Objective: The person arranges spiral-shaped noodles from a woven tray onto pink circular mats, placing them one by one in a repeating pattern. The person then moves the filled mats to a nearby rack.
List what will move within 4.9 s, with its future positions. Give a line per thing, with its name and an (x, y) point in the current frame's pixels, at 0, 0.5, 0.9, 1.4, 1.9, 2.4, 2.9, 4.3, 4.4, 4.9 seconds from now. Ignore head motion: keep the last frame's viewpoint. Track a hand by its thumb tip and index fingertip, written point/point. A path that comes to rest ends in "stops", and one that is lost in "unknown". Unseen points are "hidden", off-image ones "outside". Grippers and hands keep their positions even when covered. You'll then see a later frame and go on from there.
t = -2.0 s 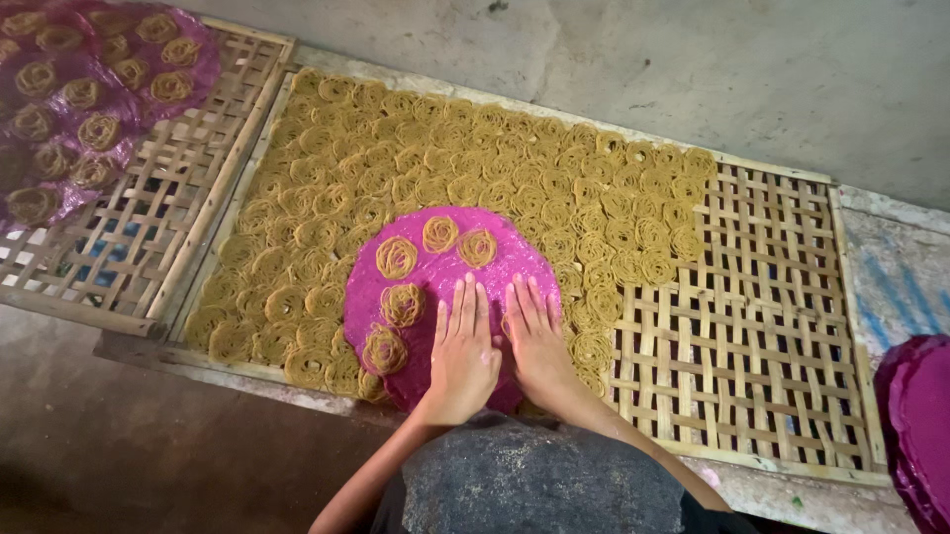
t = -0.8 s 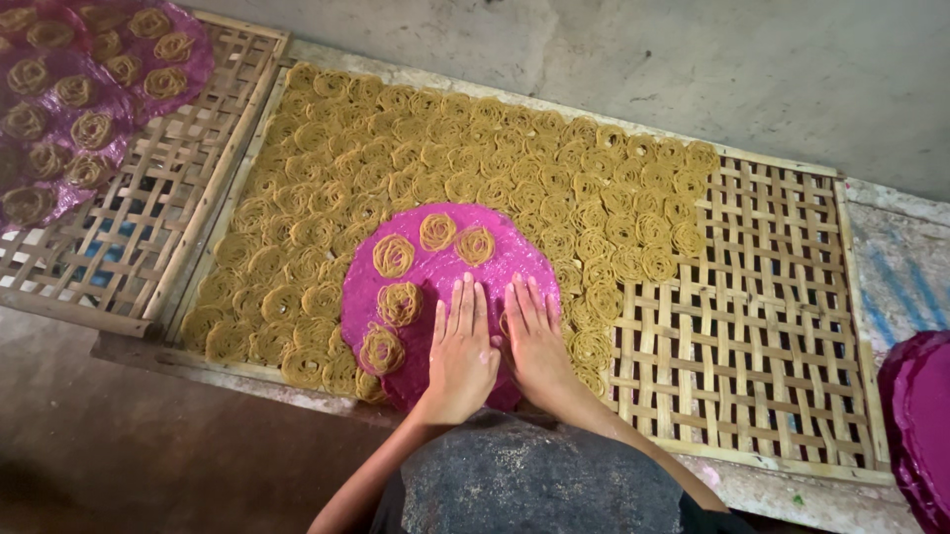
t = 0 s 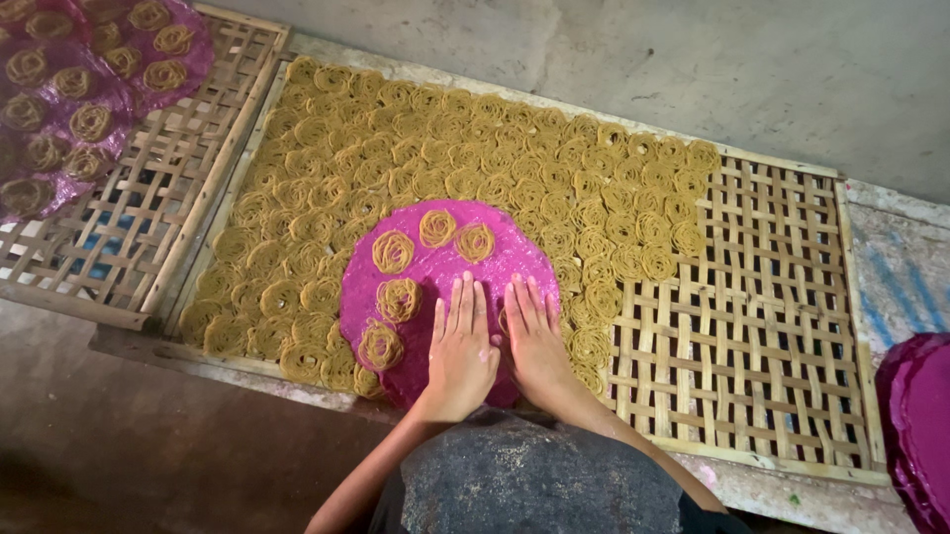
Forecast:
pink circular mat: (448, 304) (448, 304) (448, 304) (448, 304) (448, 304) (449, 310) (496, 343) (487, 320) (489, 320) (540, 326)
spiral noodle nest: hidden (508, 314) (514, 310) (522, 296) (675, 255) (673, 255) (673, 255) hidden hidden hidden
spiral noodle nest: (473, 242) (473, 242) (475, 235) (474, 224) (491, 220) (554, 265) (643, 294) hidden hidden hidden
spiral noodle nest: (436, 227) (436, 227) (436, 227) (436, 227) (436, 227) (436, 227) (436, 227) (644, 286) (634, 283) (642, 283)
left hand: (493, 342)/(474, 285) (494, 341)/(475, 280) (476, 270)/(473, 234) (469, 234)/(462, 234) (480, 227)/(477, 221) (542, 268)/(543, 264) (497, 285)/(488, 256) (417, 269)/(409, 268) (429, 276)/(414, 268) (506, 295)/(500, 281)
right hand: (510, 340)/(512, 286) (502, 323)/(517, 274) (515, 329)/(524, 302) (532, 298)/(532, 299) (680, 253)/(686, 242) (596, 279)/(601, 254) (634, 295)/(633, 286) (656, 285)/(654, 289) (644, 286)/(646, 288) (529, 307)/(520, 298)

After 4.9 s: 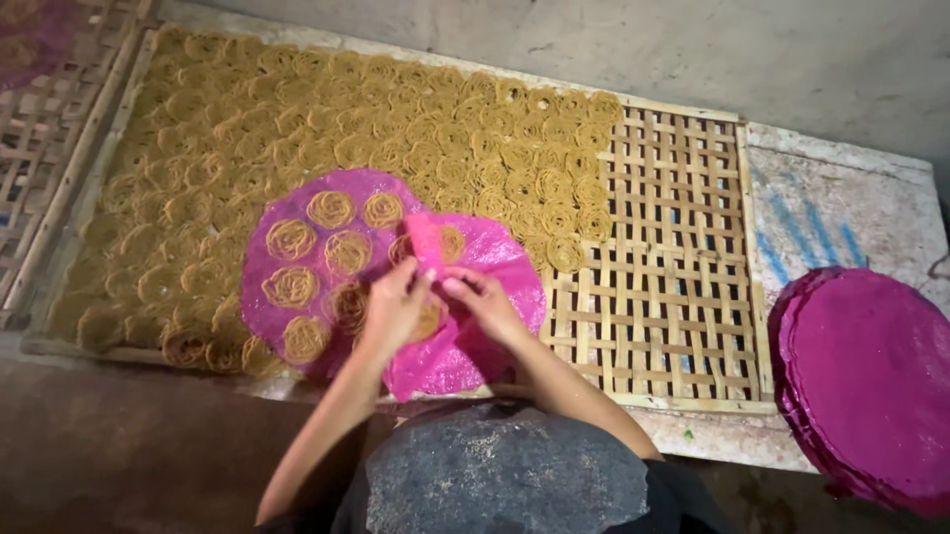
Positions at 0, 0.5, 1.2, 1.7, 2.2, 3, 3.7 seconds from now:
pink circular mat: (463, 304) (450, 308) (440, 306) (445, 307) (474, 305) (382, 260) (442, 245)
spiral noodle nest: (450, 243) (450, 243) (450, 243) (450, 243) (501, 262) (541, 276) hidden
spiral noodle nest: (425, 316) (425, 316) (598, 255) (590, 251) (594, 253) (594, 253) hidden
spiral noodle nest: (296, 299) (296, 299) (296, 299) (296, 299) (326, 305) (355, 311) (508, 304)
left hand: (426, 275)/(420, 262) (384, 277)/(382, 265) (344, 287)/(349, 284) (388, 284)/(386, 269) (446, 288)/(460, 257) (334, 303)/(329, 305) (455, 295)/(459, 285)
right hand: (450, 285)/(441, 278) (530, 268)/(517, 263) (602, 251)/(601, 251) (595, 246)/(608, 232) (509, 250)/(501, 251) (551, 281)/(553, 271) (522, 300)/(517, 291)

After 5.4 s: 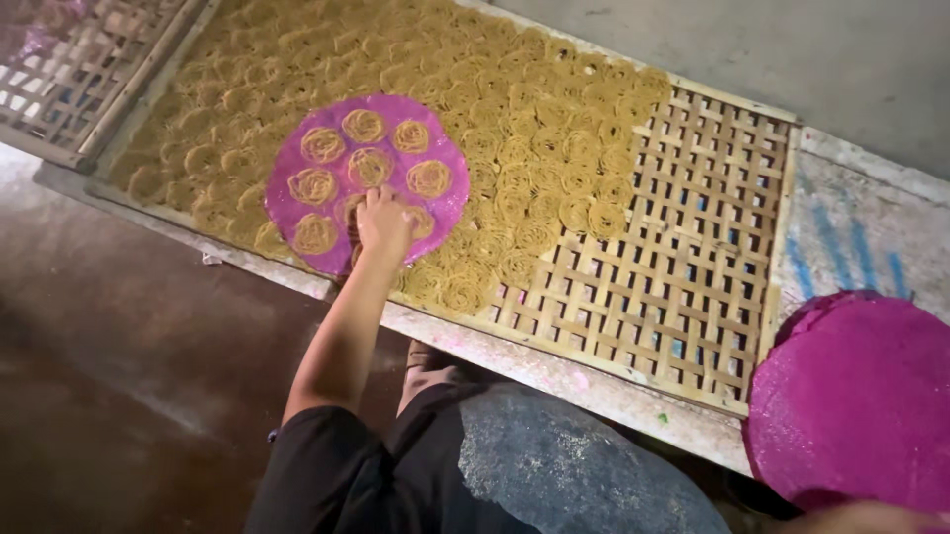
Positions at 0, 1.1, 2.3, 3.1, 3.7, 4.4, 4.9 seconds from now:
spiral noodle nest: (416, 223) (531, 298) hidden hidden hidden hidden hidden
spiral noodle nest: hidden (396, 259) (580, 234) hidden hidden hidden hidden
spiral noodle nest: (429, 179) (429, 179) (433, 182) (601, 249) hidden hidden hidden
spiral noodle nest: (411, 136) (411, 136) (411, 136) (405, 132) (482, 168) (558, 263) hidden
spiral noodle nest: (358, 212) (358, 212) (358, 212) (358, 212) (358, 212) (368, 214) (486, 293)
left hand: (409, 217)/(399, 201) (389, 261)/(380, 242) (430, 184)/(418, 162) (404, 128)/(389, 108) (472, 192)/(478, 187) (359, 215)/(361, 194) (486, 300)/(490, 275)

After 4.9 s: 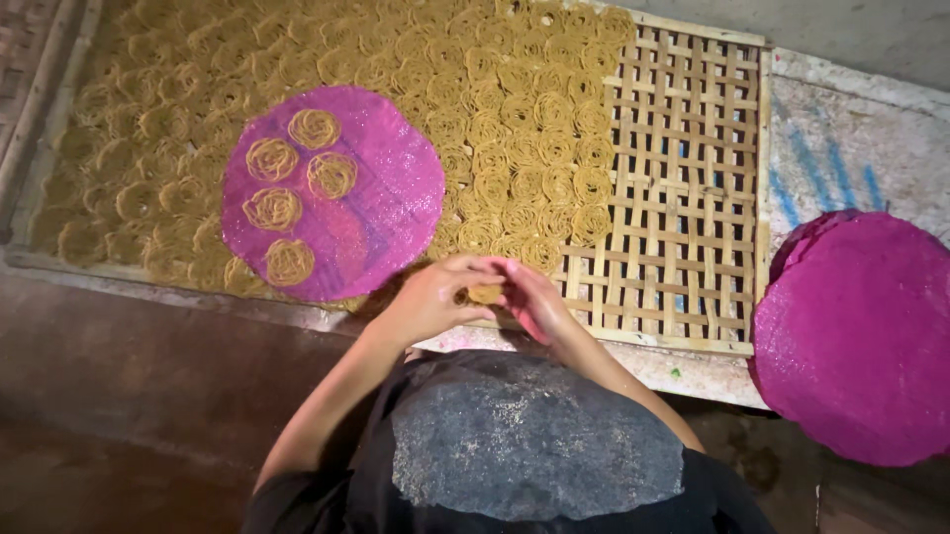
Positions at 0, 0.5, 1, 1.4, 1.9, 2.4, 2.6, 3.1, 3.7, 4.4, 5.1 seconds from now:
pink circular mat: (332, 193) (332, 193) (332, 193) (332, 193) (332, 193) (332, 193) (332, 193) (332, 193) (332, 193) (389, 196) (374, 195)
spiral noodle nest: (484, 294) (584, 250) hidden hidden hidden hidden hidden hidden hidden hidden hidden
spiral noodle nest: (331, 175) (336, 172) (457, 201) (533, 284) (553, 281) hidden hidden hidden hidden hidden hidden
spiral noodle nest: (288, 261) (288, 261) (288, 261) (286, 250) (286, 245) (576, 300) (592, 287) hidden hidden hidden hidden
spiral noodle nest: (272, 209) (272, 209) (272, 209) (272, 209) (272, 209) (272, 209) (272, 209) (428, 167) (548, 135) (669, 38) (657, 33)
left hand: (480, 296)/(479, 269) (320, 177)/(304, 160) (444, 224)/(448, 214) (351, 240)/(328, 208) (295, 257)/(297, 255) (422, 199)/(414, 182) (346, 154)/(306, 127) (310, 131)/(279, 110) (519, 195)/(510, 158) (452, 210)/(438, 186) (444, 162)/(442, 158)
right hand: (511, 270)/(494, 262) (580, 259)/(590, 231) (555, 253)/(546, 243) (547, 285)/(542, 263) (551, 294)/(561, 258) (584, 288)/(581, 269) (593, 291)/(596, 263) (551, 265)/(561, 240) (559, 136)/(554, 128) (653, 60)/(664, 41) (680, 202)/(683, 185)

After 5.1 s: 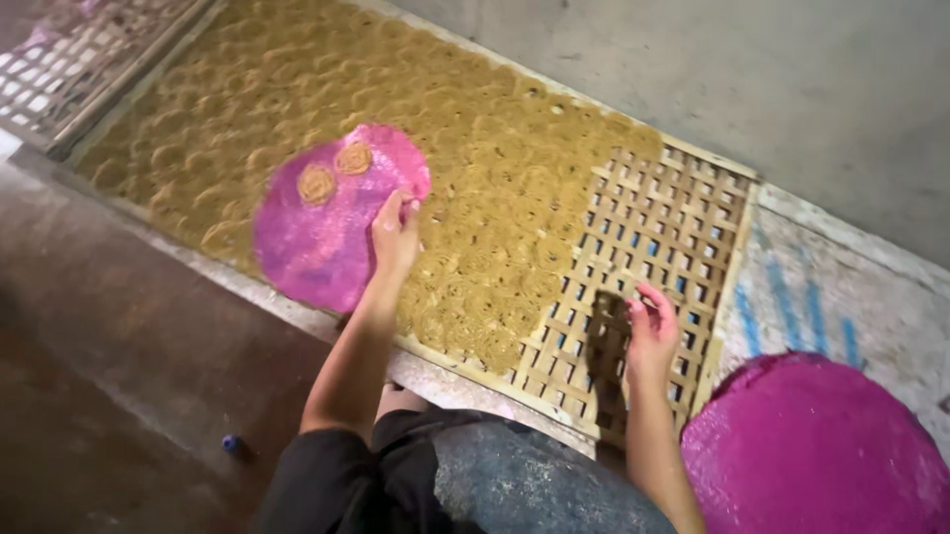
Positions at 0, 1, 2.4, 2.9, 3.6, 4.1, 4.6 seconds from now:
pink circular mat: (338, 220) (572, 330) (614, 333) (617, 334) (608, 330) (823, 477) hidden
spiral noodle nest: (353, 157) (634, 299) (685, 165) (685, 165) hidden hidden hidden
spiral noodle nest: (316, 184) (596, 277) (673, 291) (714, 178) (726, 161) hidden hidden
left hand: (424, 208)/(424, 204) (585, 284)/(574, 259) (611, 281)/(618, 254) (601, 281)/(611, 254) (555, 282)/(568, 256) (416, 287)/(416, 265) (231, 326)/(219, 303)
right hand: (638, 301)/(643, 285) (635, 310)/(637, 307) (660, 298)/(657, 288) (712, 188)/(715, 176) (690, 307)/(694, 302) (837, 442)/(843, 448) (385, 276)/(392, 247)

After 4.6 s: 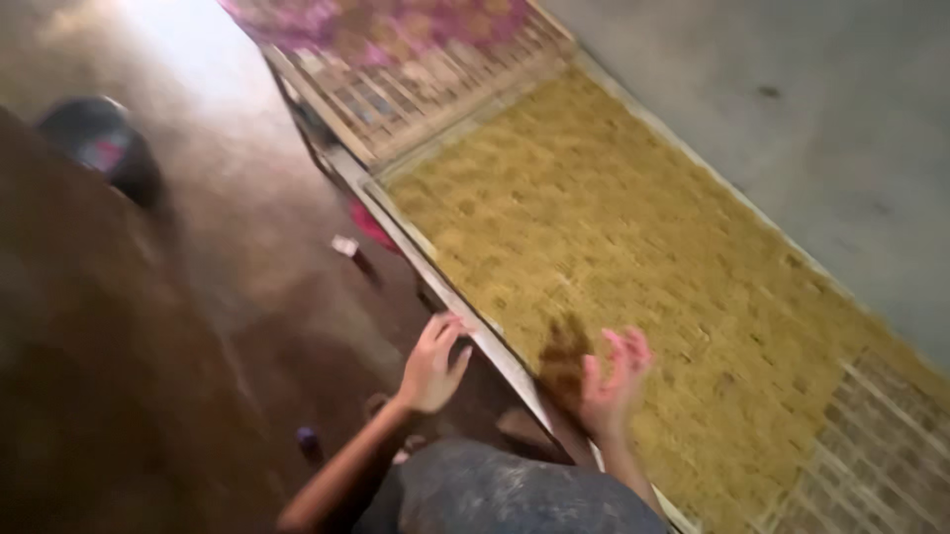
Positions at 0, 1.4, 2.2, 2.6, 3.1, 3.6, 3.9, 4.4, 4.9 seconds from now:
pink mat filled with noodles: hidden (524, 144) (309, 38) (294, 64) (410, 62) (406, 72) (396, 58) (402, 236) (432, 233)
left hand: (466, 352)/(470, 331) (460, 114)/(445, 98) outside/(185, 12) (216, 51)/(219, 54) (317, 28)/(321, 35) (341, 60)/(338, 53) (301, 5)/outside (323, 220)/(316, 207) (367, 203)/(364, 194)
right hand: (591, 366)/(611, 344) (584, 152)/(599, 155) (400, 17)/(409, 22) (366, 49)/(378, 47) (485, 42)/(488, 47) (485, 46)/(494, 34) (516, 41)/(520, 31) (479, 269)/(496, 263) (492, 264)/(499, 260)

